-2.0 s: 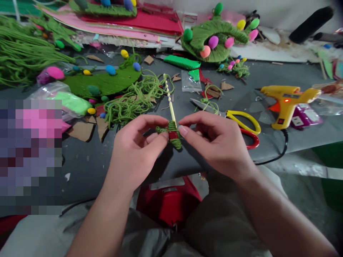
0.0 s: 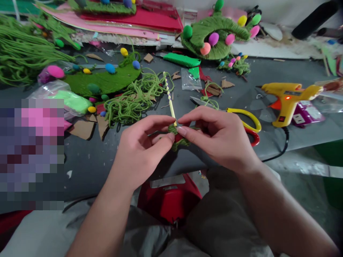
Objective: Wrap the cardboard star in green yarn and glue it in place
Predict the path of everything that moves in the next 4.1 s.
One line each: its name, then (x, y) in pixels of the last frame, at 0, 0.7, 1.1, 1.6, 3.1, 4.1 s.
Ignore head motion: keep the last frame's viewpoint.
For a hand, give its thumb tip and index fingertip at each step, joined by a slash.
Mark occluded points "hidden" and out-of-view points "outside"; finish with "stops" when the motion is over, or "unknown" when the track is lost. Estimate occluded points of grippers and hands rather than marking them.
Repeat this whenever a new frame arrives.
strand of green yarn: (211, 104) (211, 104) (211, 104) (211, 104) (211, 104) (208, 128)
left hand: (178, 135)/(175, 122) (170, 129)/(169, 122) (177, 133)/(172, 123) (170, 130)/(170, 122) (178, 134)/(176, 123) (174, 130)/(171, 118)
right hand: (179, 128)/(178, 125) (180, 128)/(178, 126) (177, 128)/(176, 125) (178, 127)/(176, 128) (185, 127)/(181, 123) (187, 132)/(178, 132)

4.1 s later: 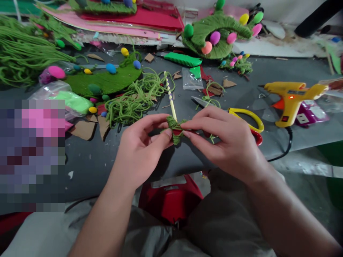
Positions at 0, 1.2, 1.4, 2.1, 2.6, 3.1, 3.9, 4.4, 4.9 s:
strand of green yarn: (210, 128) (204, 118) (203, 117) (206, 122) (213, 128) (211, 109) (202, 110) stops
left hand: (176, 131)/(172, 118) (174, 129)/(170, 117) (175, 131)/(172, 117) (170, 126)/(175, 121) (176, 128)/(174, 122) (179, 128)/(176, 123) (172, 126)/(170, 118) unknown
right hand: (188, 132)/(180, 132) (201, 121)/(196, 122) (206, 116)/(201, 114) (193, 127)/(185, 121) (188, 137)/(185, 132) (184, 136)/(184, 139) (194, 135)/(192, 138) (181, 132)/(181, 137) (181, 131)/(179, 138)

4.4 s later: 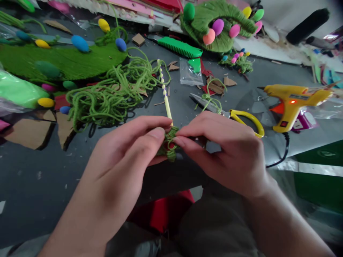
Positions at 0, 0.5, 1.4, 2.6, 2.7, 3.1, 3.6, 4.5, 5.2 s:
strand of green yarn: (208, 107) (207, 108) (208, 107) (210, 109) (210, 110) (211, 109) (211, 109) (210, 111) (205, 144)
right hand: (180, 142)/(179, 147) (180, 139)/(177, 149) (184, 145)/(176, 139) (188, 147)/(176, 151) (188, 148)/(176, 153) (189, 153)/(176, 159) (190, 150)/(175, 155) (187, 154)/(184, 158) (196, 152)/(188, 145)

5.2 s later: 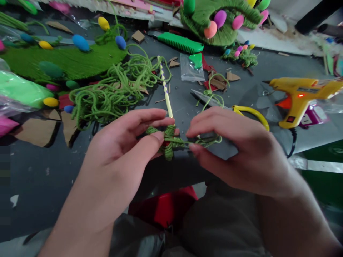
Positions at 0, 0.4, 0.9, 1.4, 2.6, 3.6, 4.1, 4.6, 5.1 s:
green yarn-wrapped star: (167, 141) (165, 138) (164, 139) (166, 139) (169, 137) (194, 123) (181, 131) (171, 128) (167, 124)
strand of green yarn: (206, 140) (202, 135) (222, 110) (222, 108) (222, 108) (222, 108) (222, 108) (217, 120) (209, 126)
left hand: (168, 127)/(168, 115) (161, 125)/(163, 111) (167, 126)/(162, 112) (168, 126)/(163, 113) (167, 121)/(169, 112) unknown
right hand: (197, 148)/(189, 142) (202, 139)/(197, 135) (323, 69)/(319, 81) (255, 108)/(261, 92) (181, 141)/(184, 135) (209, 114)/(207, 112) (195, 129)/(196, 115) (191, 127)/(189, 123) (201, 130)/(202, 132)

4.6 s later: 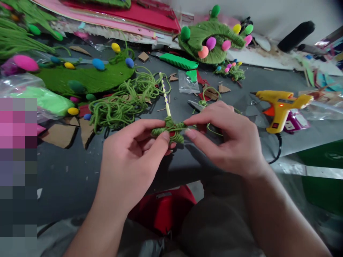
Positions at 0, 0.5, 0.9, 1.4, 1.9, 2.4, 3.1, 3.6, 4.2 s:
strand of green yarn: (208, 126) (202, 131) (208, 112) (208, 109) (215, 110) stops
left hand: (174, 133)/(171, 125) (170, 128)/(163, 120) (173, 131)/(167, 119) (176, 135)/(171, 120) (178, 136)/(176, 121) (177, 136)/(173, 121) (180, 140)/(175, 124) stops
right hand: (187, 132)/(186, 129) (196, 134)/(196, 136) (186, 136)/(179, 135) (188, 134)/(174, 134) (183, 130)/(178, 135) (190, 139)/(185, 135) (185, 134)/(183, 137) (182, 131)/(182, 135) (197, 135)/(181, 126)

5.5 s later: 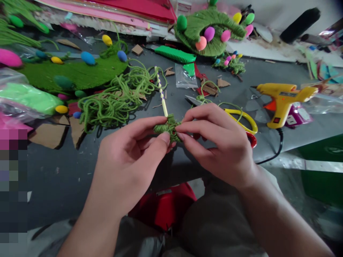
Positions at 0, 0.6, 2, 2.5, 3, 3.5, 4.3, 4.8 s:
green yarn-wrapped star: (170, 129) (169, 128) (166, 124) (168, 124) (147, 111) (167, 126) (175, 130) (176, 128)
scissors with red and yellow handles: (221, 114) (221, 114) (219, 138) (214, 140) (224, 119) (225, 110) stops
strand of green yarn: (210, 103) (210, 103) (203, 136) (201, 136) (208, 121) (205, 103) stops
left hand: (175, 134)/(169, 119) (171, 132)/(163, 118) (158, 135)/(163, 119) (160, 134)/(166, 121) (146, 122)/(138, 105) (168, 130)/(161, 115) (172, 134)/(169, 118) (170, 126)/(168, 115)
right hand: (186, 131)/(175, 135) (238, 121)/(241, 112) (238, 149)/(242, 136) (235, 146)/(238, 137) (241, 135)/(249, 126) (218, 135)/(215, 128) (195, 136)/(179, 134) (266, 130)/(304, 151)

